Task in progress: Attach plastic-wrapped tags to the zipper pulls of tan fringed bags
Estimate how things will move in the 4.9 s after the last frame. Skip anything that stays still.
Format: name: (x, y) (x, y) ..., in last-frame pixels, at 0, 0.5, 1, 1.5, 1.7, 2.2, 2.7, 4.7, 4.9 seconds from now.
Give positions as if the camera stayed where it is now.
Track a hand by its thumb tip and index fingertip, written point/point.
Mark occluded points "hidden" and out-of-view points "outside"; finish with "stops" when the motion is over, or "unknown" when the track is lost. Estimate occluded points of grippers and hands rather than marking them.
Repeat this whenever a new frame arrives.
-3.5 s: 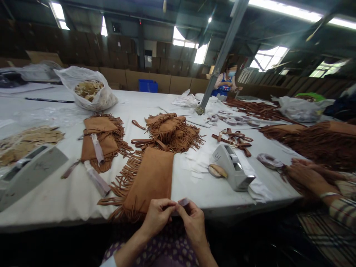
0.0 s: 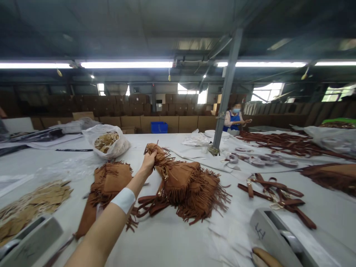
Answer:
tan fringed bag: (159, 156) (131, 224) (129, 235) (126, 247) (134, 247) (134, 259) stops
left hand: (156, 150)/(158, 150) (121, 235)/(135, 230) unknown

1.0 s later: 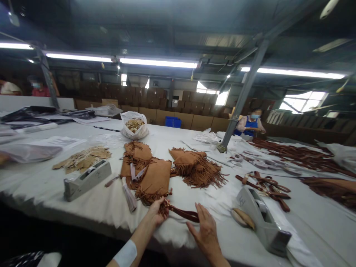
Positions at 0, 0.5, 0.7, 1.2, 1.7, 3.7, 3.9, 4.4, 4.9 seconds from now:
tan fringed bag: (156, 181) (155, 186) (157, 190) (158, 193) (157, 194) (159, 192) stops
long clear plastic sleeve: hidden hidden hidden hidden hidden hidden hidden (212, 245) (214, 234)
right hand: (190, 221)/(196, 206) (193, 247)/(191, 247) outside/(198, 256) (236, 234)/(231, 232) (249, 227)/(245, 224) unknown

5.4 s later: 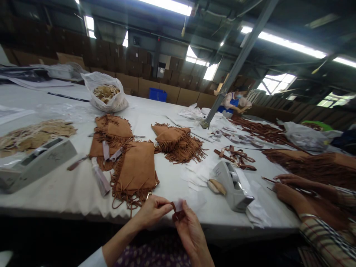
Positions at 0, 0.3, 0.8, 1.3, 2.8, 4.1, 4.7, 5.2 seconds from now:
long clear plastic sleeve: (187, 203) (187, 203) (183, 203) (184, 204) (186, 204) (183, 199) (183, 202) (165, 218)
left hand: (172, 206)/(164, 215) (172, 204)/(166, 214) (172, 205)/(166, 214) (171, 201)/(168, 202) (172, 201)/(174, 204) (171, 210)/(172, 193) (156, 209)/(162, 206) (155, 204)/(164, 194)
right hand: (183, 201)/(182, 202) (183, 199)/(181, 201) (179, 200)/(177, 200) (182, 198)/(179, 199) (185, 200)/(185, 201) (175, 201)/(173, 200) (175, 198)/(173, 201) (159, 206)/(158, 203)

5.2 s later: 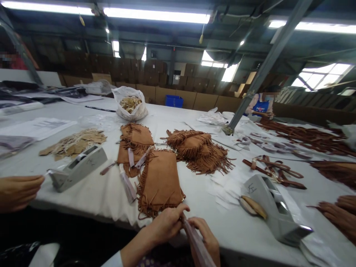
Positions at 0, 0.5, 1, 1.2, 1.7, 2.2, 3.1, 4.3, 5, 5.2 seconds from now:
tan fringed bag: (161, 180) (163, 189) (155, 189) (155, 188) (155, 189) (157, 191) (155, 191) (166, 198) stops
long clear plastic sleeve: (196, 243) outside (116, 262) outside (140, 257) (142, 259) (144, 240) (135, 265) outside outside
left hand: (182, 223)/(191, 213) (148, 232)/(152, 255) (120, 266)/outside outside (151, 240)/(148, 255) (154, 231)/(156, 234) (153, 226)/(148, 235) (153, 235)/(150, 241) (140, 245)/(138, 255) (142, 243)/(136, 260)
right hand: (187, 227)/(186, 223) (163, 251)/(155, 245) (168, 226)/(161, 215) (154, 231)/(147, 228) (155, 235)/(149, 229) (154, 240)/(150, 246) (170, 187)/(178, 177) (158, 245)/(153, 264) (149, 241)/(145, 259) (141, 252)/(140, 259)

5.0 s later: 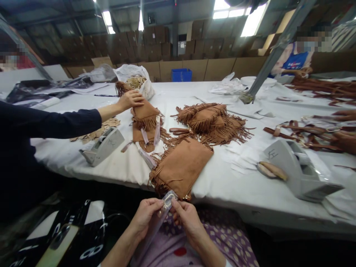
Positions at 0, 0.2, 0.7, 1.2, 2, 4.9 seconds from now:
long clear plastic sleeve: (159, 219) (161, 218) (164, 217) (168, 212) (172, 209) hidden
left hand: (165, 200)/(165, 207) (166, 199)/(163, 210) (168, 204)/(165, 208) (169, 206)/(172, 205) (169, 211)/(173, 204) unknown
right hand: (172, 198)/(171, 210) (166, 204)/(167, 210) (166, 203)/(168, 210) (172, 194)/(170, 210) (171, 196)/(169, 209) (340, 218)/(337, 224)

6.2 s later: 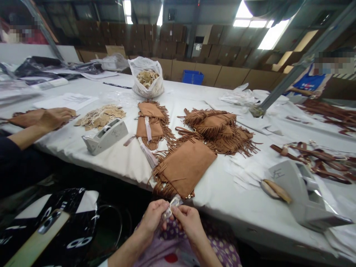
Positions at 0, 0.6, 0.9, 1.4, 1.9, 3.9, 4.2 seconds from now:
tan fringed bag: (185, 168) (186, 168) (187, 167) (186, 167) (187, 175) stops
left hand: (170, 200)/(170, 210) (173, 205)/(172, 211) (172, 204)/(171, 210) (174, 204)/(167, 204) (171, 205)/(168, 202) (188, 219)/(183, 218) (189, 217)/(187, 210)
right hand: (171, 204)/(173, 216) (174, 205)/(177, 216) (193, 208)/(190, 208) (176, 210)/(181, 198) (199, 207)/(193, 211) (238, 217)/(235, 204) (239, 220)/(234, 211)

